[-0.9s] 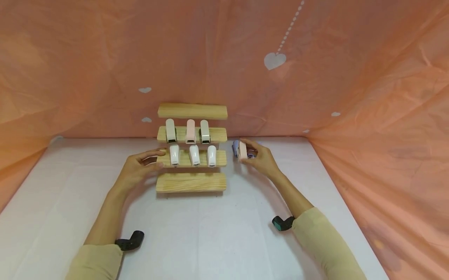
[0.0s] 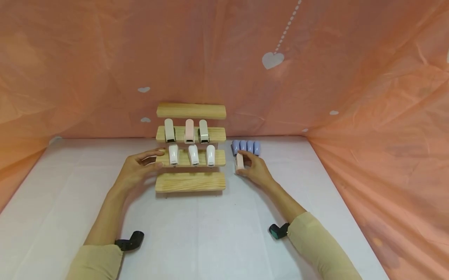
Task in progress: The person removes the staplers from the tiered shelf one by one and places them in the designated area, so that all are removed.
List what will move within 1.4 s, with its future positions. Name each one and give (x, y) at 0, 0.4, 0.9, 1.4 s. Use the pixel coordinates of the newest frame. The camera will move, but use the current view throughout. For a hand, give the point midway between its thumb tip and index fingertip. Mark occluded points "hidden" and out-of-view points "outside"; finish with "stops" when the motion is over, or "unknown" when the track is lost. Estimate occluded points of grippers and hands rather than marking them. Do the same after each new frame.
right hand: (234, 162) (237, 157) (233, 141) (219, 134)

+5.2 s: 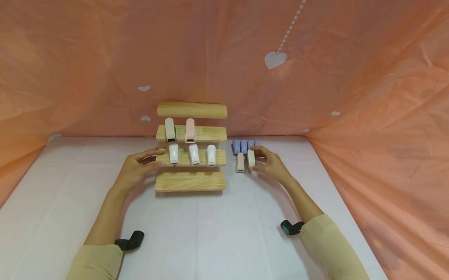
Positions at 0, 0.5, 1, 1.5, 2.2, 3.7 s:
right hand: (248, 158) (245, 162) (244, 162) (246, 154) (233, 139) (188, 130)

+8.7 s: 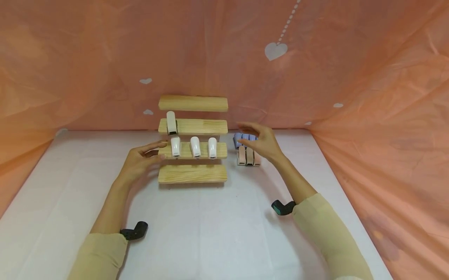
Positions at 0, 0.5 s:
right hand: (235, 133) (216, 127)

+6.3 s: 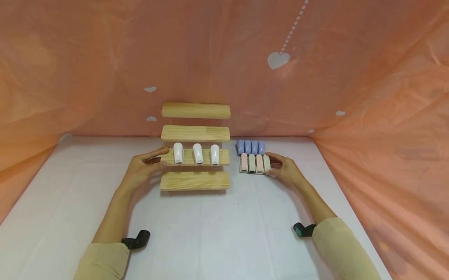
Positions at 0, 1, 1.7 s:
right hand: (263, 163) (260, 155) (241, 149)

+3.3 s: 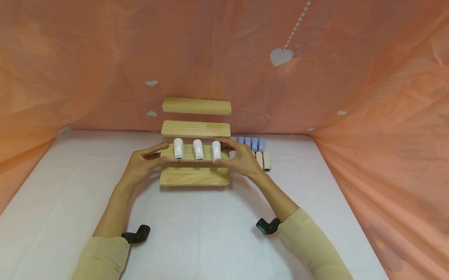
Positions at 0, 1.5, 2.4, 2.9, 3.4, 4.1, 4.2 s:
white mini stapler: (216, 151) (248, 166) (250, 178) stops
right hand: (212, 151) (245, 165) (245, 176) (248, 173) (236, 161) (212, 151) (208, 151)

